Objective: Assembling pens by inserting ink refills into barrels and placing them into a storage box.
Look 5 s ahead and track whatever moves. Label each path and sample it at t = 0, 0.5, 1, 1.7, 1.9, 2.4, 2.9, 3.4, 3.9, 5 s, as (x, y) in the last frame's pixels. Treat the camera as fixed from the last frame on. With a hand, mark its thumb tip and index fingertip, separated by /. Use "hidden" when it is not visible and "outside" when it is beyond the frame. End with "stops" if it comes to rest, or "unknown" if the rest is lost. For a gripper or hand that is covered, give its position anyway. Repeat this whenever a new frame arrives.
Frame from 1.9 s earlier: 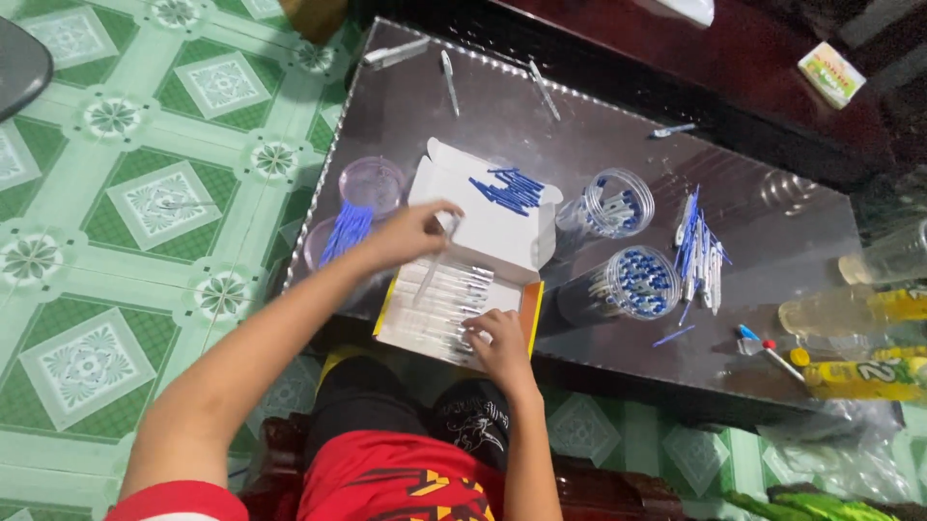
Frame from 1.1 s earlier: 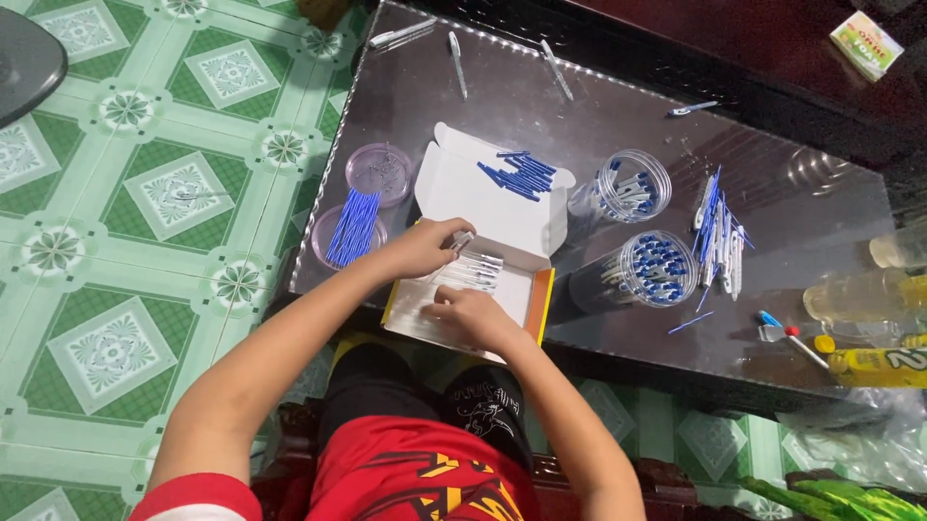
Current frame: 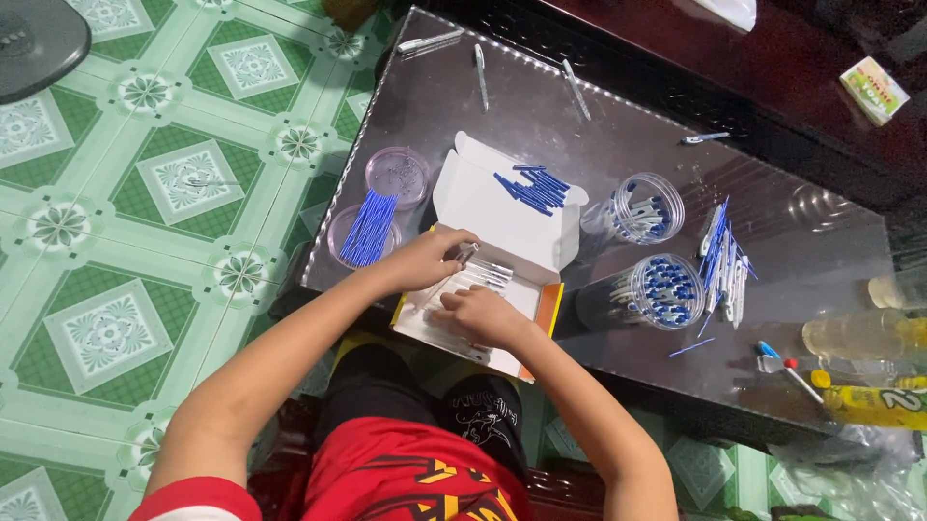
clear pen with white clip: hidden hidden hidden hidden hidden hidden hidden (655, 280) (705, 260) (460, 366)
left hand: (456, 267)/(480, 245) (454, 268)/(477, 244) (463, 275)/(479, 251) (478, 326)/(480, 291) (477, 339)/(472, 299) (383, 341)/(384, 295) (383, 281)/(381, 269) (427, 295)/(424, 288) (447, 309)/(444, 289) (506, 384)/(498, 360)
right hand: (448, 325)/(440, 319) (438, 323)/(437, 320) (470, 337)/(474, 318) (596, 344)/(590, 322) (540, 264)/(542, 251) (406, 186)/(413, 170) (667, 272)/(671, 252) (650, 281)/(659, 268) (744, 250)/(742, 254) (542, 369)/(536, 411)

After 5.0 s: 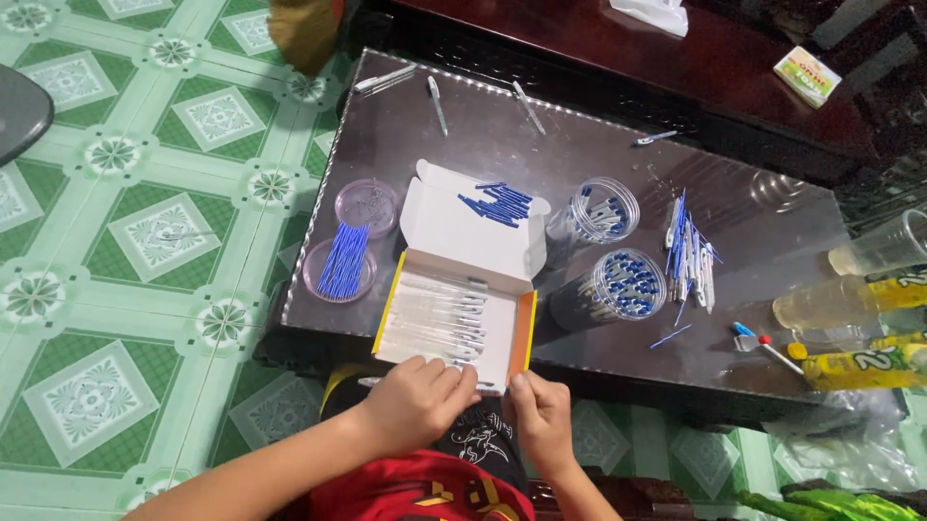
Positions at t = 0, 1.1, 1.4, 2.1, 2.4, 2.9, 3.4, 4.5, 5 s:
clear pen with white clip: (435, 384) (399, 310) (387, 327) (401, 349) (407, 359) (376, 318) (247, 242) hidden (453, 319)
left hand: (480, 395)/(471, 372) (410, 313)/(414, 304) (412, 332)/(414, 320) (423, 377)/(420, 362) (393, 360)/(433, 351) (369, 318)/(404, 306) (230, 256)/(283, 223) (424, 310)/(423, 315) (460, 342)/(464, 332)
right hand: (515, 376)/(515, 418) (497, 243)/(503, 236) (461, 305)/(453, 292) (422, 353)/(419, 353) (448, 344)/(450, 335) (488, 311)/(481, 313) (351, 229)/(362, 237) (426, 316)/(422, 309) (534, 318)/(531, 313)

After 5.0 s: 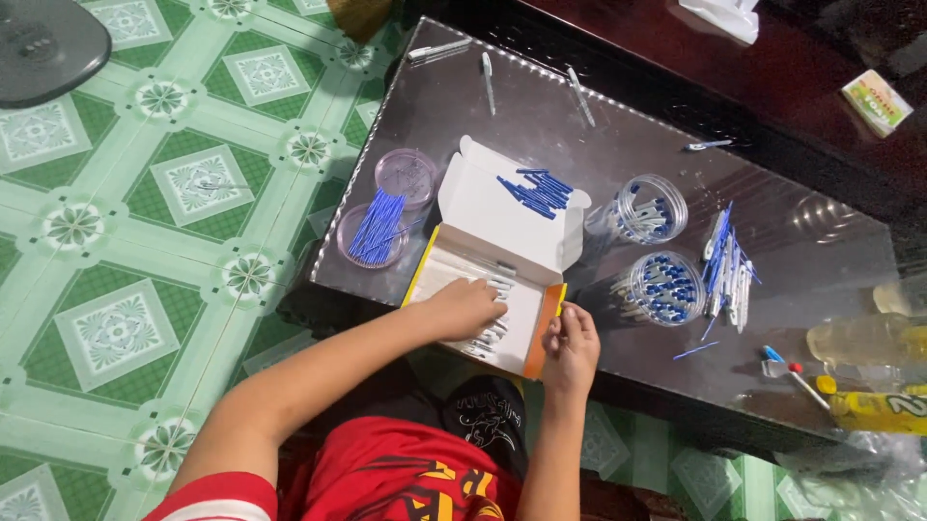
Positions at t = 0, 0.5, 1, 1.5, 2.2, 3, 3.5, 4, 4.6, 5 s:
bunch of blue ink refills: (377, 227) (385, 221) (387, 205) (397, 212) (534, 294) (532, 342) (529, 328) (529, 323) (531, 331) (537, 328)
left hand: (489, 321)/(494, 313) (374, 233)/(369, 212) (395, 233)/(373, 198) (386, 218)/(381, 218) (536, 312)/(526, 306) (549, 337)/(546, 341) (531, 305)/(525, 310) (489, 332)/(504, 319) (493, 322)/(504, 310) (489, 354)/(506, 343)
right hand: (568, 307)/(566, 302) (448, 161)/(441, 151) (418, 170)/(413, 169) (545, 274)/(543, 267) (551, 372)/(554, 359) (540, 346)/(538, 331) (521, 344)/(528, 325) (523, 344)/(509, 320) (520, 357)/(513, 338) (527, 353)/(517, 345)

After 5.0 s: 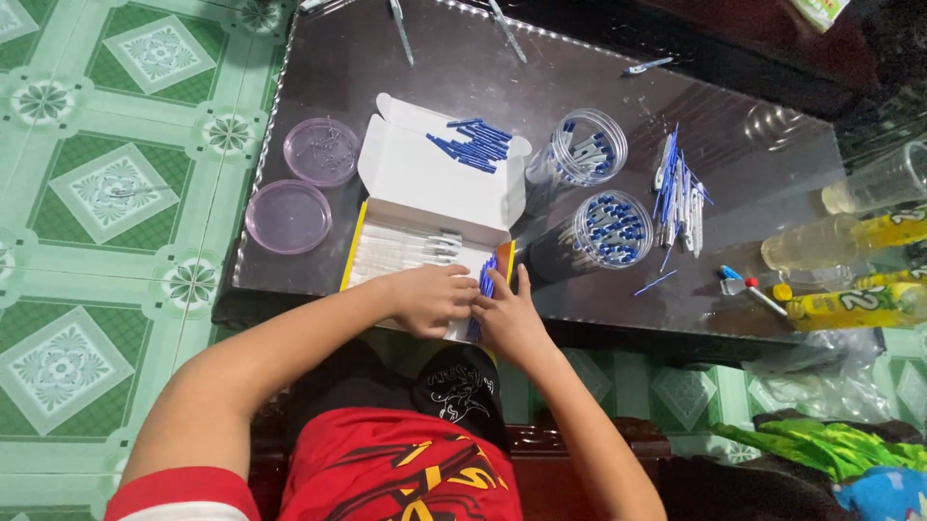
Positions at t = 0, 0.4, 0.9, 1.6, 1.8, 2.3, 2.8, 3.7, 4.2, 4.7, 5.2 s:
clear pen with blue end: hidden hidden hidden hidden hidden hidden (605, 224) (567, 337) (499, 356) (715, 259) (633, 232)
left hand: (445, 324)/(462, 309) (445, 323)/(450, 306) (455, 332)/(441, 318) (454, 333)/(449, 320) (462, 330)/(458, 319) (469, 313)/(466, 306) (463, 252)/(467, 248) (546, 331)/(556, 306) (484, 359)/(481, 348) (401, 135)/(382, 104) (368, 150)/(367, 135)
right hand: (484, 316)/(473, 309) (486, 316)/(478, 309) (486, 314)/(472, 306) (614, 238)/(617, 222) (611, 240)/(605, 226) (605, 236)/(603, 225) (597, 226)/(596, 215) (597, 354)/(605, 340) (531, 364)/(521, 369) (770, 270)/(747, 284) (660, 232)/(663, 246)

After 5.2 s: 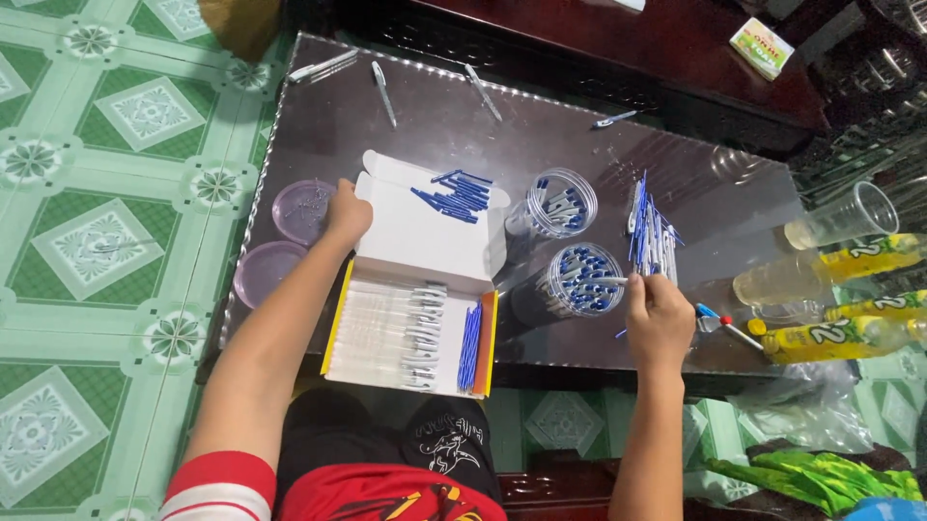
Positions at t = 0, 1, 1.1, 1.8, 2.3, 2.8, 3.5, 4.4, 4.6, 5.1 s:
bunch of short dark blue pen tubes: (455, 195) (465, 179) (465, 182) (450, 308) (450, 308) (438, 306) stops
left hand: (355, 207)/(354, 192) (355, 201)/(357, 186) (355, 203)/(357, 187) (354, 204)/(355, 186) (353, 217)/(349, 203) (386, 305)/(390, 300) (382, 309)/(384, 307) (372, 309)/(374, 305) (370, 310)/(375, 306) (368, 300)/(376, 297)
right hand: (634, 278)/(638, 292) (538, 246)/(551, 234) (534, 244)/(550, 222) (554, 227)/(554, 223) (487, 298)/(485, 293) (465, 336)/(448, 296) (465, 327)/(458, 300) (467, 312)/(456, 299) stops

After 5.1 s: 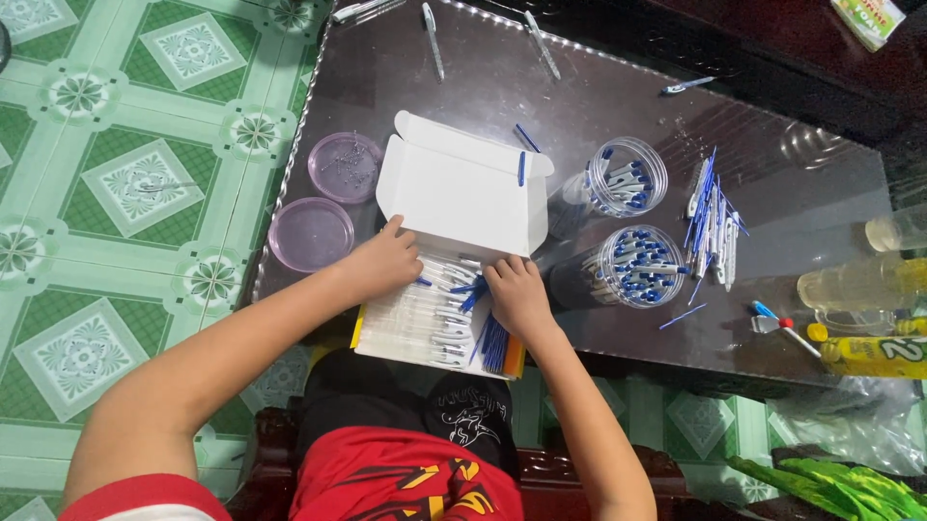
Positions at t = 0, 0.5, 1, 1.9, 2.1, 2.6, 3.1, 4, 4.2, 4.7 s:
bunch of short dark blue pen tubes: (475, 288) (484, 282) (490, 256) (460, 177) (459, 179) (482, 159) stops
left hand: (401, 268)/(410, 266) (404, 270)/(409, 269) (402, 270)/(404, 274) (422, 250)/(421, 243) (427, 188)/(428, 177) (432, 166)/(437, 153) (462, 202)/(467, 190) (458, 289)/(463, 289) (470, 298)/(480, 295) (481, 297)/(477, 297)
right hand: (503, 293)/(490, 278) (502, 286)/(494, 275) (489, 262)/(487, 245) (453, 181)/(462, 176) (454, 185)/(462, 175) (520, 258)/(522, 238) (481, 327)/(501, 293) (493, 313)/(499, 268) (491, 302)/(500, 269) (503, 301)/(503, 287)

